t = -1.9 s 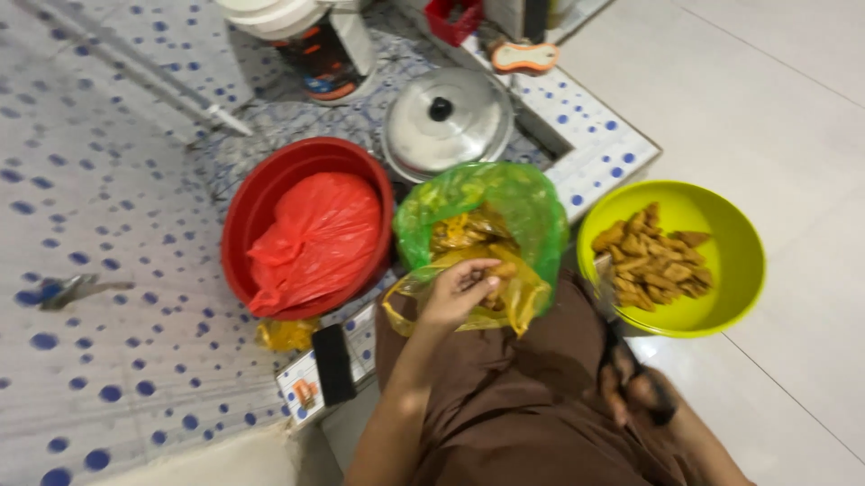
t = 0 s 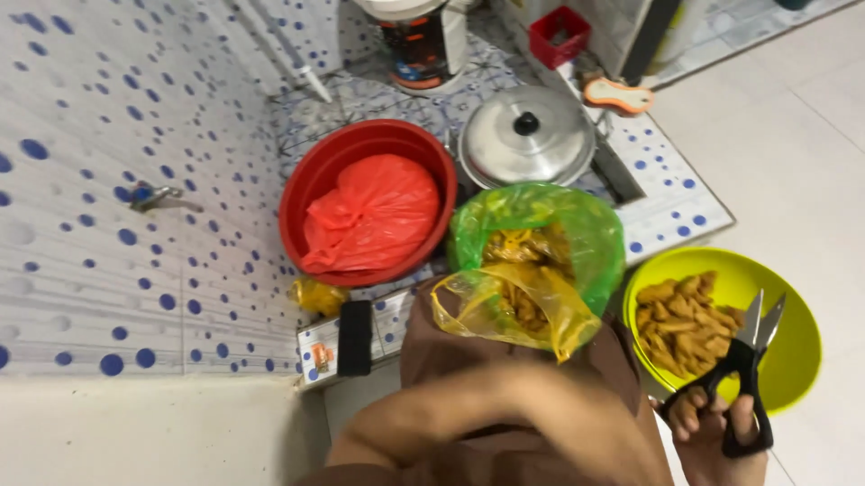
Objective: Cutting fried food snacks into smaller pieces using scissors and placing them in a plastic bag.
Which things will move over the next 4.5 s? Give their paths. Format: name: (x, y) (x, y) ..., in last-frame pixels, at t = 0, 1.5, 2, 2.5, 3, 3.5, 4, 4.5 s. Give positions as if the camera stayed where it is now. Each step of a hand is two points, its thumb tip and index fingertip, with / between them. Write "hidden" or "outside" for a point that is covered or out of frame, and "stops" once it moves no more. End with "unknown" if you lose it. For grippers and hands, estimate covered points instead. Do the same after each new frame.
black-handled scissors: (742, 356) hidden (560, 385) (554, 391) (550, 388) (547, 379) (545, 374) (560, 376)
golden fried snack piece: hidden (507, 296) (501, 293) (504, 298) (506, 301) (505, 295) (509, 300) (526, 296)
left hand: (595, 388)/(583, 369) (510, 300)/(507, 285) (491, 297)/(493, 274) (497, 306)/(497, 277) (503, 315)/(501, 287) (502, 307)/(499, 286) (504, 312)/(504, 289) (519, 304)/(520, 279)

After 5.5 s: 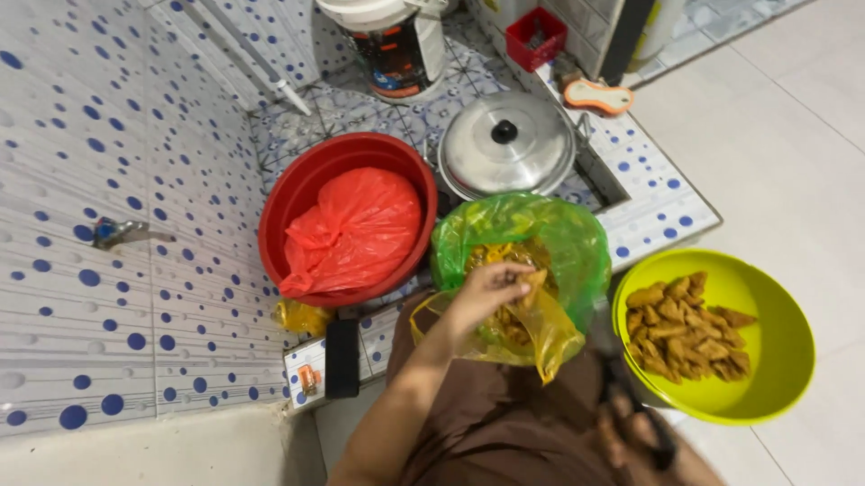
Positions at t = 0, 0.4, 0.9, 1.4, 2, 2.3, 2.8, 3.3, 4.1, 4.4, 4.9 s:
black-handled scissors: (616, 382) (847, 353) (613, 353) (626, 282) (609, 321) (568, 372) (565, 391) (559, 396) (560, 391) (559, 388) (565, 384)
golden fried snack piece: hidden hidden hidden hidden (513, 318) (499, 315) (499, 307) (507, 302) (519, 309) (523, 308) (539, 322)
left hand: (532, 293)/(537, 275) (677, 303)/(682, 279) (495, 321)/(499, 330) (514, 315)/(522, 312) (512, 321)/(508, 300) (491, 330)/(497, 309) (488, 316)/(490, 284) (495, 305)/(505, 275) (513, 317)/(522, 286) (514, 313)/(523, 288) (531, 331)/(542, 310)
right hand: (634, 414)/(619, 417) (814, 384)/(785, 396) (612, 390)/(610, 373) (598, 307)/(590, 319) (599, 371)/(594, 377) (584, 430)/(574, 428) (591, 460)/(575, 454) (590, 460)/(576, 463) (572, 445)/(580, 460) (572, 444)/(577, 459) (574, 440)/(570, 455)

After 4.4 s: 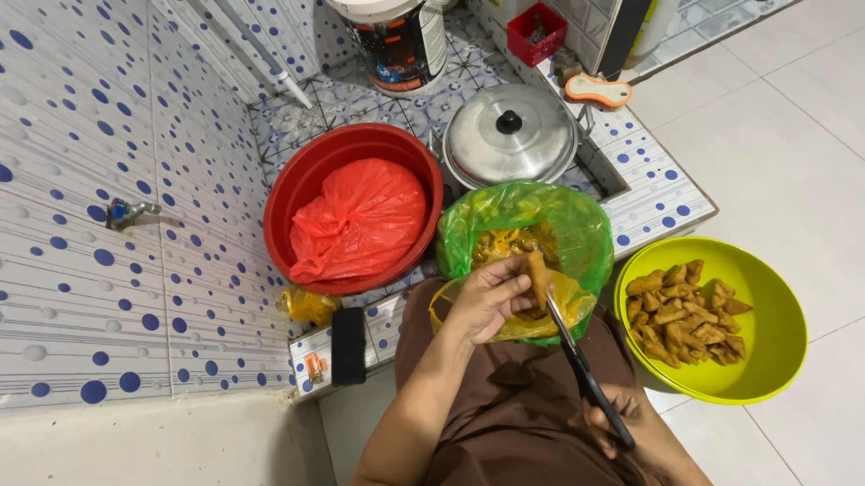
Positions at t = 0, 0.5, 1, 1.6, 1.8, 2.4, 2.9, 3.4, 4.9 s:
black-handled scissors: (573, 355) (579, 350) (589, 357) (712, 373) (783, 368) (671, 343) (647, 339) (618, 366) (571, 383)
golden fried snack piece: (538, 278) (554, 291) (559, 301) (603, 307) hidden hidden hidden hidden hidden
left hand: (529, 283)/(537, 259) (546, 299)/(556, 280) (552, 305)/(564, 279) (609, 298)/(614, 289) (666, 273)/(668, 242) (509, 291)/(519, 287) (507, 287)/(513, 276) (514, 306)/(518, 285) (518, 313)/(527, 289)
right hand: (588, 406)/(591, 421) (590, 400)/(585, 418) (612, 403)/(599, 424) (732, 421)/(706, 435) (798, 417)/(743, 423) (687, 384)/(654, 404) (665, 380)/(655, 394) (637, 410)/(609, 384) (598, 425)/(591, 447)

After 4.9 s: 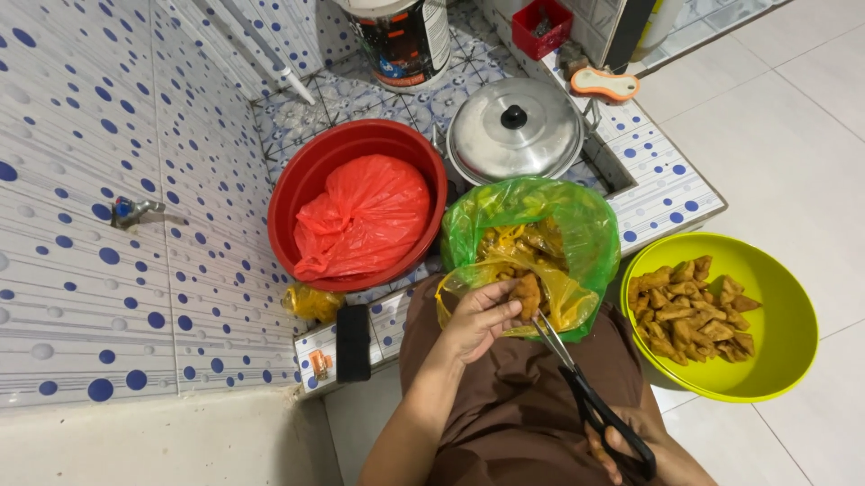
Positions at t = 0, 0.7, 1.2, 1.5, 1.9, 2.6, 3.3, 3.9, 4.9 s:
black-handled scissors: (573, 378) (576, 367) (583, 367) (594, 372) (804, 376) (726, 350) (700, 345) (572, 382) (569, 388)
golden fried snack piece: (527, 294) (543, 297) (550, 311) (552, 313) (638, 322) hidden hidden hidden hidden
left hand: (520, 308)/(529, 284) (538, 310)/(548, 285) (545, 323)/(557, 301) (545, 319)/(556, 293) (641, 325)/(643, 308) (521, 292)/(527, 296) (522, 303)/(527, 287) (504, 304)/(512, 280) (517, 312)/(522, 278)
right hand: (600, 420)/(593, 442) (590, 415)/(590, 430) (591, 410)/(601, 429) (619, 418)/(618, 434) (807, 409)/(750, 424) (730, 380)/(703, 398) (703, 381)/(670, 400) (592, 431)/(572, 438) (599, 436)/(586, 448)

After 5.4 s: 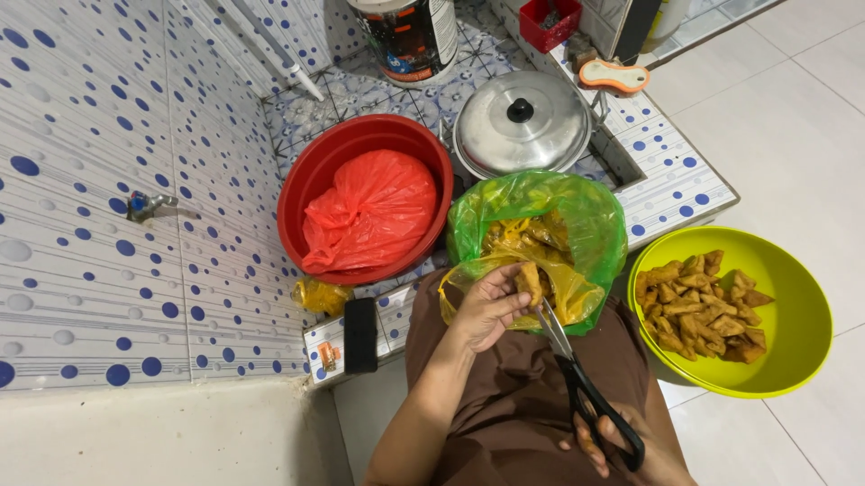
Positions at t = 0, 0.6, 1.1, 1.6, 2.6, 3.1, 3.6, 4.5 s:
black-handled scissors: (572, 370) (571, 374) (579, 364) (584, 364) (710, 338) (725, 346) (679, 350) (569, 377)
golden fried snack piece: (530, 283) (530, 284) (549, 309) (553, 310) hidden hidden hidden hidden
left hand: (527, 298)/(528, 266) (527, 298)/(527, 268) (547, 323)/(556, 288) (552, 319)/(558, 287) (522, 282)/(529, 279) (518, 291)/(522, 281) (526, 296)/(534, 279) (519, 296)/(525, 271)
right hand: (594, 407)/(579, 433) (577, 409)/(583, 430) (595, 407)/(585, 424) (598, 410)/(591, 421) (722, 372)/(676, 384) (735, 387)/(707, 401) (692, 416)/(673, 406) (595, 423)/(580, 435)

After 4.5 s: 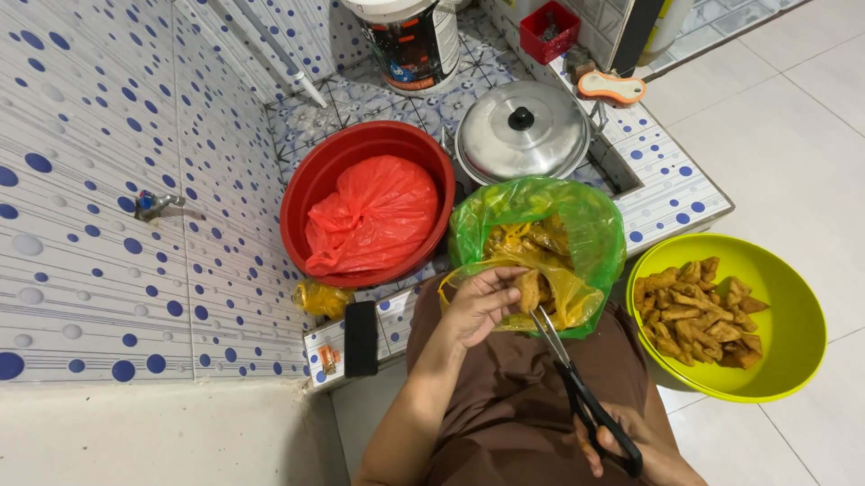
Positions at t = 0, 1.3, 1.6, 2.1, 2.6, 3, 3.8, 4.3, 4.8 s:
black-handled scissors: (568, 374) (581, 358) (593, 370) (800, 364) (744, 348) (729, 352) (691, 356) (577, 387) (572, 386)
golden fried snack piece: (527, 290) (550, 307) (549, 307) (682, 309) hidden hidden hidden hidden hidden
left hand: (518, 295)/(525, 271) (544, 311)/(551, 291) (542, 307)/(549, 287) (665, 296)/(667, 283) (508, 278)/(509, 289) (524, 293)/(527, 287) (521, 290)/(529, 279) (500, 287)/(512, 277) (524, 305)/(527, 289)
right hand: (593, 419)/(577, 432) (587, 405)/(594, 422) (620, 417)/(612, 429) (809, 423)/(769, 442) (762, 405)/(708, 406) (742, 407)/(714, 403) (701, 413)/(666, 409) (591, 436)/(585, 443) (593, 427)/(572, 439)

